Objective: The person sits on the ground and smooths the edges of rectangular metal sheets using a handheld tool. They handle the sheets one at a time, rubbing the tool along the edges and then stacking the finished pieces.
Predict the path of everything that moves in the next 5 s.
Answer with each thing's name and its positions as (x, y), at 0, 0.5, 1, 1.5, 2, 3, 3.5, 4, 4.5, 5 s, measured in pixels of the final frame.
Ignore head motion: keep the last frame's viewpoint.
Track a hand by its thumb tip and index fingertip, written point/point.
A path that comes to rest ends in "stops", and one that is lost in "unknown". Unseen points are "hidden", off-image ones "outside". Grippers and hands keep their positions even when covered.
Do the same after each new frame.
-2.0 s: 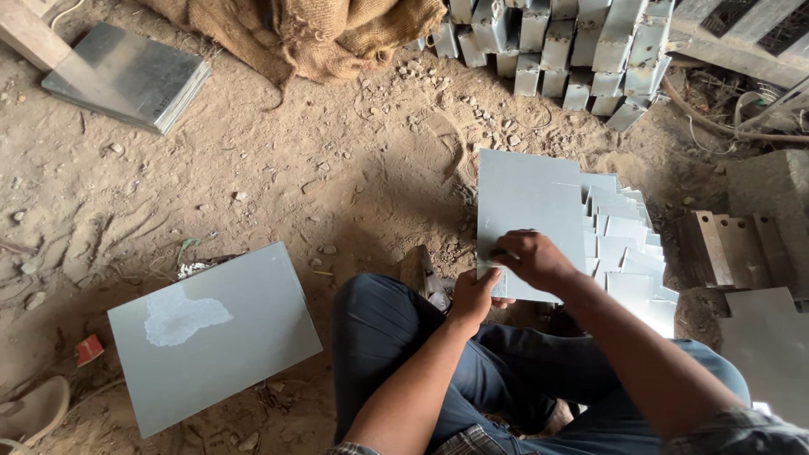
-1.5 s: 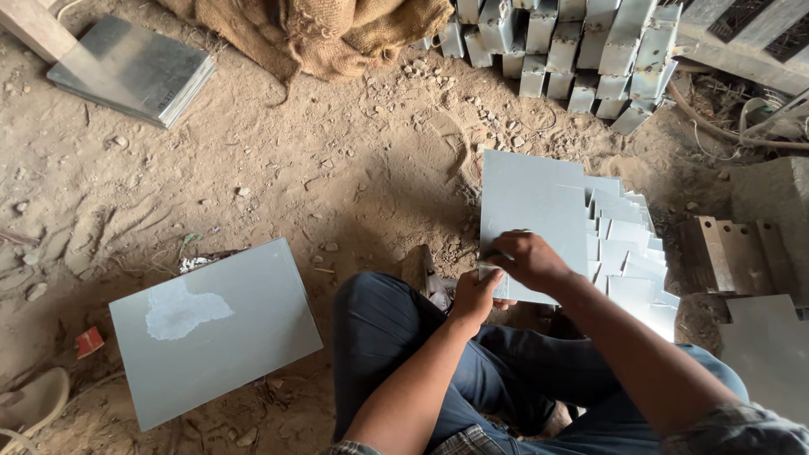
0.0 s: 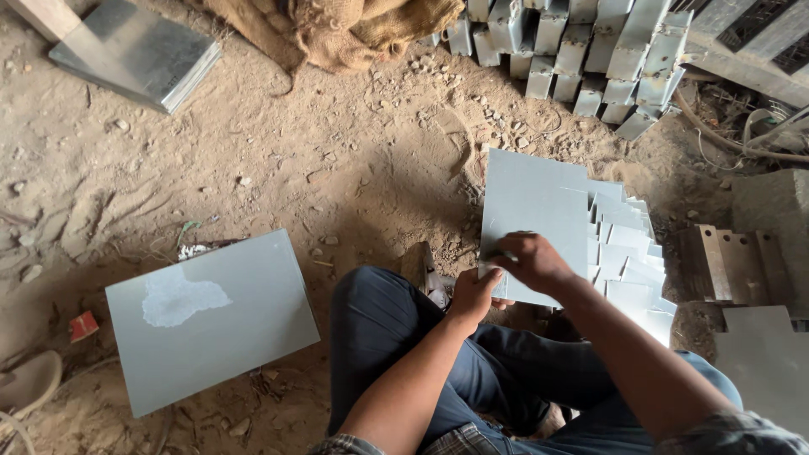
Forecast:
plain grey metal sheet with scribed marks: (536, 225) (534, 225) (535, 226) (531, 224) (531, 226) (543, 234) (557, 243) (596, 229) (576, 231) (573, 274)
small square metal template: (493, 281) (491, 279) (492, 280) (489, 279) (489, 280) (475, 276) (505, 300) (489, 289) (490, 279) hidden
dark round disc tool: (494, 255) (499, 256) (497, 256) (499, 255) (524, 259) hidden hidden hidden hidden hidden
left hand: (499, 271)/(508, 279) (497, 271)/(506, 276) (497, 271)/(506, 277) (496, 269)/(505, 274) (494, 268)/(504, 275) (489, 272)/(488, 269) (518, 300)/(518, 297) (493, 284)/(497, 279) (472, 258)/(490, 264) (429, 248)/(479, 247)
right hand: (491, 260)/(492, 253) (496, 263)/(497, 255) (493, 261)/(494, 255) (497, 263)/(499, 256) (514, 265)/(518, 258) (545, 329)/(533, 312) (562, 291)/(560, 315) (625, 286)/(620, 295) (613, 287)/(610, 293) (655, 289)/(631, 284)

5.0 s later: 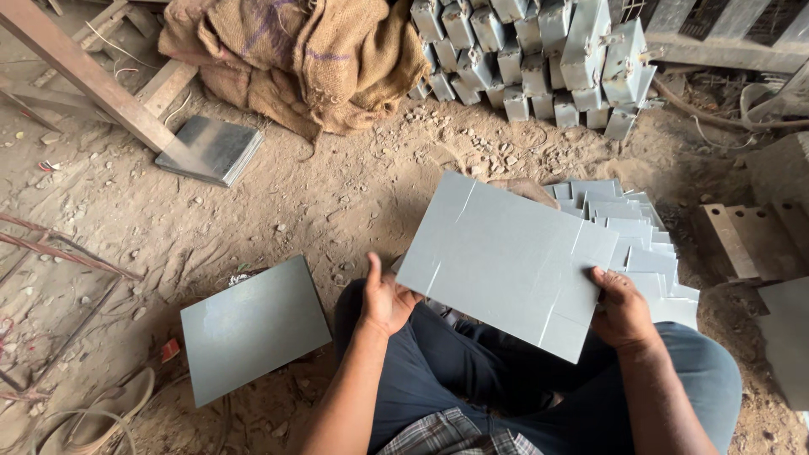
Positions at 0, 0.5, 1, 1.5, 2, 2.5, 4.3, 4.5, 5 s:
plain grey metal sheet with scribed marks: (507, 264) (490, 285) (474, 267) (484, 267) (476, 269) (496, 280) outside outside outside
small square metal template: hidden hidden hidden hidden hidden hidden (454, 284) (450, 290) (437, 290)
left hand: (369, 253)/(421, 251) (422, 276)/(434, 277) (408, 267)/(421, 263) (416, 267)/(432, 265) (408, 270)/(427, 270) (403, 268)/(429, 274) (438, 259)/(468, 265) (440, 258)/(469, 263) (434, 263)/(450, 268)
right hand: (598, 270)/(579, 270) (588, 277)/(593, 259) (555, 424)/(554, 403) (546, 412)/(544, 386) (585, 281)/(590, 255) (564, 292)/(556, 296) outside outside outside

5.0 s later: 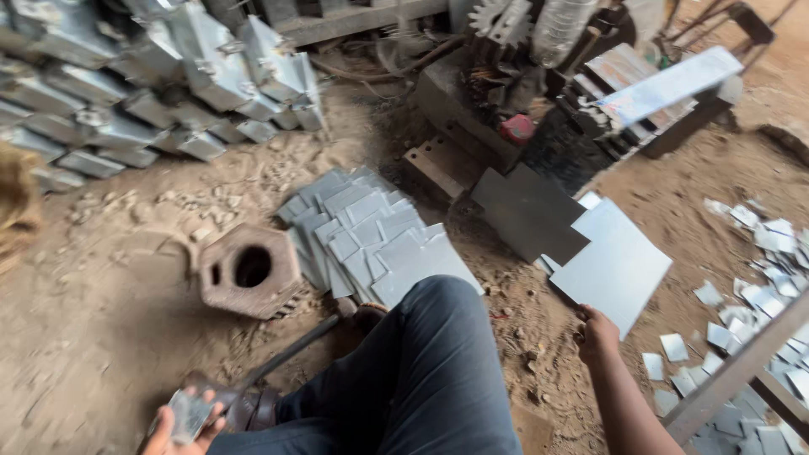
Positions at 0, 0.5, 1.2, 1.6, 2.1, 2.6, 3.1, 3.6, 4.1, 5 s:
plain grey metal sheet with scribed marks: (612, 267) (468, 371) stops
small square metal template: (188, 415) (154, 433) outside outside outside outside hidden hidden hidden hidden
left hand: (158, 396)/(194, 375) (126, 429)/(163, 408) outside/(113, 430) outside/(101, 445) outside outside outside outside outside outside
right hand: (588, 303)/(579, 305) (426, 278)/(416, 276) (265, 398)/(270, 379) (255, 403)/(262, 386) (257, 400)/(263, 384) outside outside outside outside outside

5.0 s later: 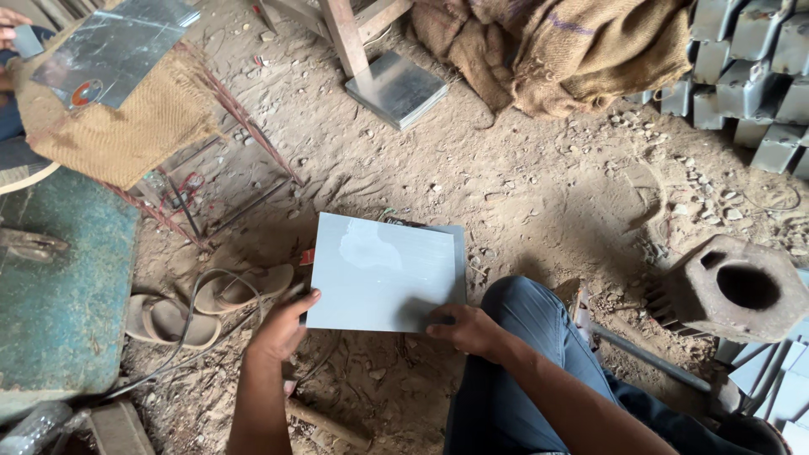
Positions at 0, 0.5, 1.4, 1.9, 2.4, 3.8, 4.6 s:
grey metal sheet with pale stain: (383, 274) (382, 270) (749, 298) (743, 287) (758, 286) (768, 288) (768, 288)
small square metal template: hidden hidden (577, 307) (647, 298) (670, 307) (675, 319) (672, 315)
left hand: (319, 291)/(325, 283) (304, 295)/(306, 278) (579, 292)/(584, 282) (640, 296)/(639, 273) (665, 307)/(649, 262) (664, 335)/(656, 305) (666, 330)/(650, 306)
right hand: (427, 331)/(431, 317) (482, 290)/(483, 265) (754, 364)/(740, 382) (722, 348)/(704, 355) (733, 347)/(708, 352) (735, 351)/(719, 354) (726, 352)/(708, 353)

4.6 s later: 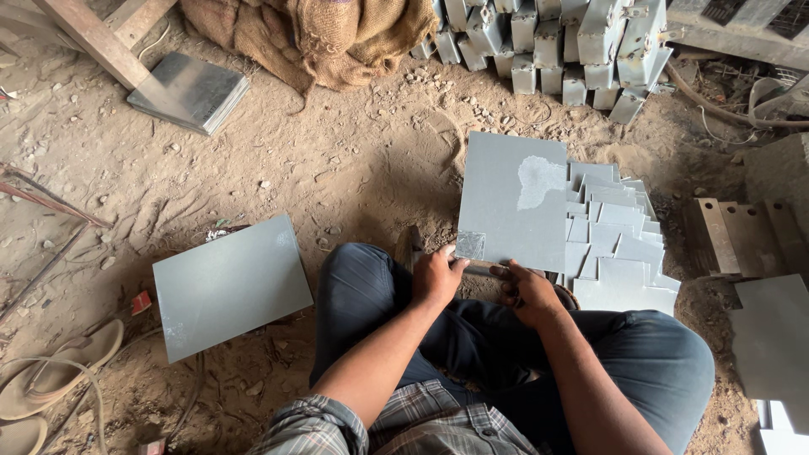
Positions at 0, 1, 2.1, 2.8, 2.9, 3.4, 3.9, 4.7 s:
grey metal sheet with pale stain: (513, 201) (510, 200) (511, 194) (504, 194) stops
dark round disc tool: hidden (497, 297) (501, 251) (484, 225) (484, 240) (481, 235) (482, 234) (480, 223)
left hand: (468, 259)/(455, 244) (464, 258)/(452, 247) (472, 230)/(482, 237) (468, 232)/(478, 239) stops
right hand: (514, 261)/(504, 266) (490, 280)/(487, 287) (495, 255)/(509, 237) (479, 227)/(486, 214) (477, 241)/(486, 227) (473, 238)/(483, 224) (476, 237)/(486, 225) (475, 223)/(483, 211)

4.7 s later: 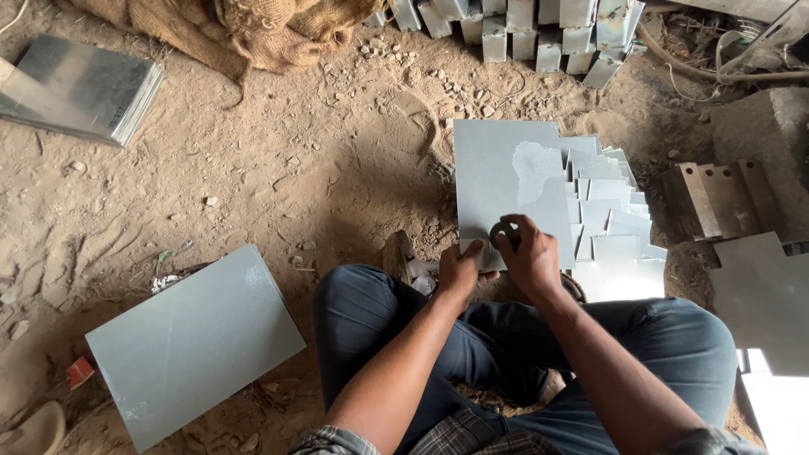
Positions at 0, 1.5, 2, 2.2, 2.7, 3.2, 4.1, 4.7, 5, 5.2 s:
small square metal template: (473, 253) (473, 252) (475, 252) (467, 251) (469, 249) (467, 250) (473, 249) (475, 250) (469, 243) (453, 243)
dark round disc tool: (504, 235) (485, 224) (493, 224) (454, 226) (457, 225) (457, 227) (488, 223) (530, 226) (518, 296) (525, 267)
left hand: (480, 240)/(489, 247) (477, 240)/(484, 240) (478, 239)/(486, 241) (478, 238)/(488, 244) (475, 238)/(485, 241) (474, 238)/(484, 240) (475, 237)/(483, 239) (478, 235)/(486, 240) (488, 243)/(474, 239) (476, 242)/(466, 240)
right hand: (500, 236)/(505, 220) (483, 227)/(479, 217) (484, 226)/(484, 219) (458, 229)/(456, 220) (463, 228)/(461, 218) (462, 229)/(462, 219) (476, 226)/(478, 218) (527, 235)/(533, 225) (521, 292)/(517, 281) (533, 287)/(526, 260)

